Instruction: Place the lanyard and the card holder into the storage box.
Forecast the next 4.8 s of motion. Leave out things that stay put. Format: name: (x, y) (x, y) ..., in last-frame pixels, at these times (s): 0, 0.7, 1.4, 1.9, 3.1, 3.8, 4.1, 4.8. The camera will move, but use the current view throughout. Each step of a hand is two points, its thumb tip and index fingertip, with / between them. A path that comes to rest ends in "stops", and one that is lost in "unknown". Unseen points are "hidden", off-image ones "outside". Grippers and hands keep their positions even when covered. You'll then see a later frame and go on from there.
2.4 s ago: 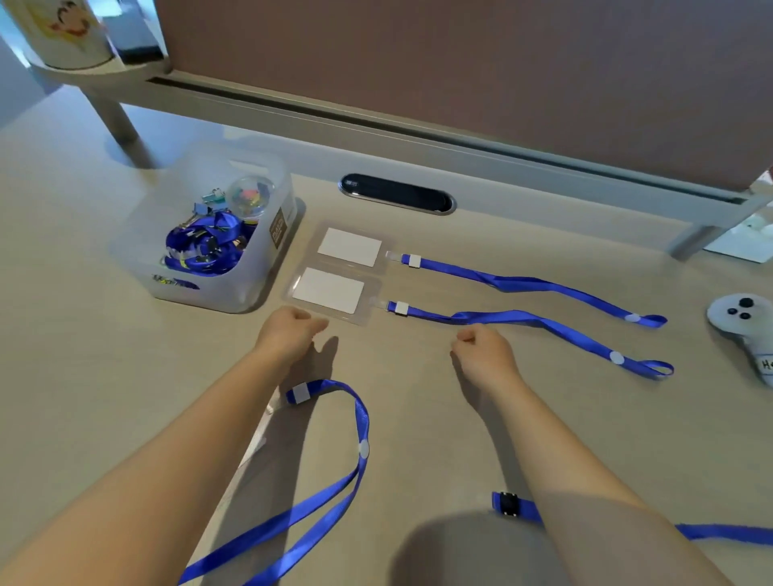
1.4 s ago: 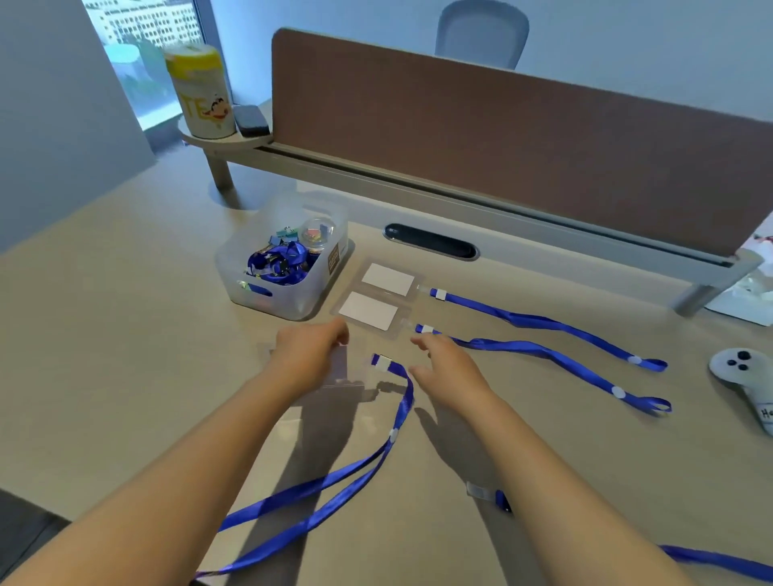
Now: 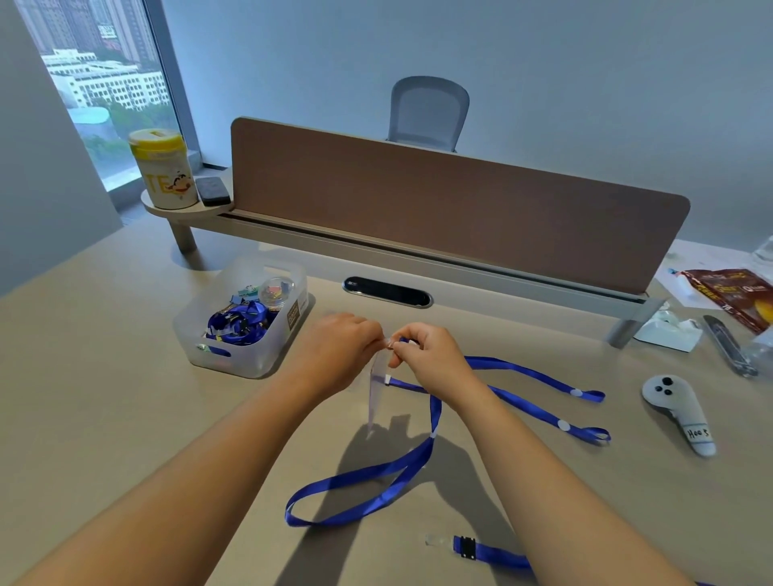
clear card holder with white card: (377, 387) (383, 384) (370, 336) (339, 341) (239, 366) (141, 295) (173, 282) (386, 404)
blue lanyard with white clip: (431, 440) (408, 432) (382, 432) (424, 432) (331, 384) (229, 315) (235, 321) hidden
left hand: (387, 341)/(375, 342) (378, 324)/(383, 333) (356, 322)/(365, 319) (323, 335)/(323, 329) (231, 340)/(236, 336) (136, 269)/(144, 271) (163, 267)/(171, 270) (380, 390)/(391, 379)
right hand: (391, 336)/(381, 346) (380, 325)/(375, 335) (383, 311)/(380, 318) (380, 354)/(381, 320) (318, 331)/(327, 343) (243, 306)/(249, 295) (259, 311)/(250, 289) (455, 477)/(455, 457)

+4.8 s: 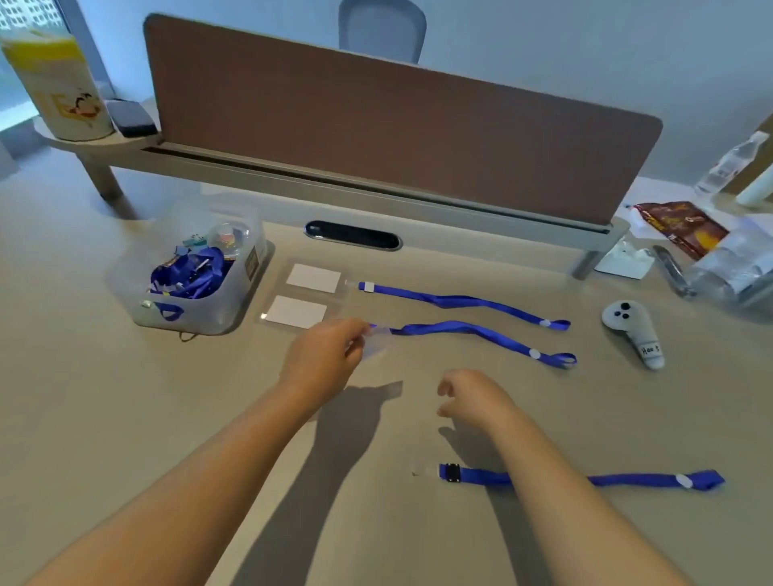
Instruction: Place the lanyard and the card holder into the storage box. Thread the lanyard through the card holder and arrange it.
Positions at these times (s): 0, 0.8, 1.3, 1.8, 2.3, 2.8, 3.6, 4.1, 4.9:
clear card holder with white card: (366, 344) (368, 376) (380, 337) (374, 323) (325, 273) (352, 296) (341, 305) (347, 301) (365, 222)
blue lanyard with black buckle: (598, 480) (578, 464) (470, 425) (463, 412) (433, 400) (428, 397) (426, 402) (419, 390) (444, 400)
left hand: (359, 331)/(369, 319) (355, 349)/(364, 337) (377, 299)/(380, 283) (370, 292)/(371, 268) (327, 342)/(354, 300) (346, 282)/(350, 279) (342, 296)/(340, 305) (346, 275)/(339, 306) (365, 229)/(374, 231)
right hand: (437, 409)/(436, 391) (420, 365)/(414, 367) (405, 306)/(400, 325) (391, 286)/(382, 304) (374, 282)/(369, 303) (351, 290)/(340, 303) (347, 293)/(337, 306) (360, 277)/(348, 290) (410, 309)/(387, 319)

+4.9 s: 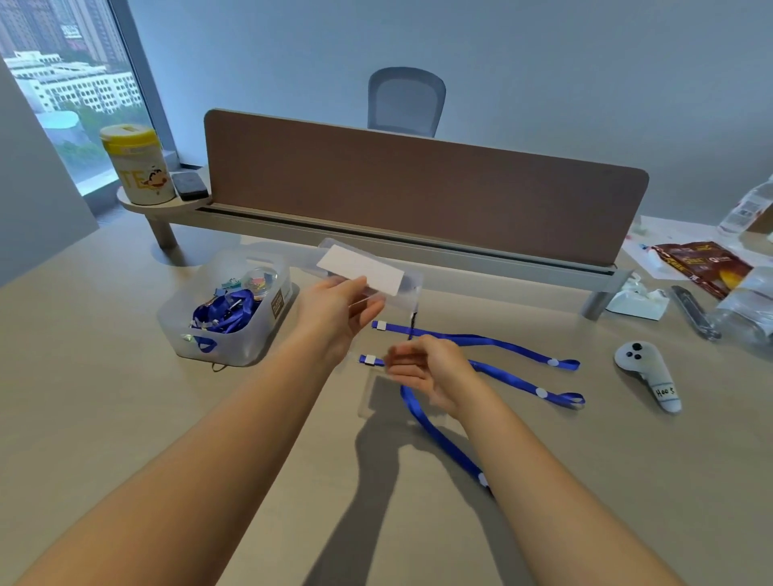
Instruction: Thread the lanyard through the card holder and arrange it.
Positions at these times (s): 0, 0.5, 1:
clear card holder with white card: (365, 271) (337, 306) (419, 315)
blue lanyard with black buckle: (429, 425) (456, 426) (596, 319)
left hand: (365, 276)/(372, 278) (341, 309)/(344, 313) (419, 323)/(425, 327)
right hand: (406, 345)/(385, 353) (459, 320)/(450, 311) (598, 318)/(598, 310)

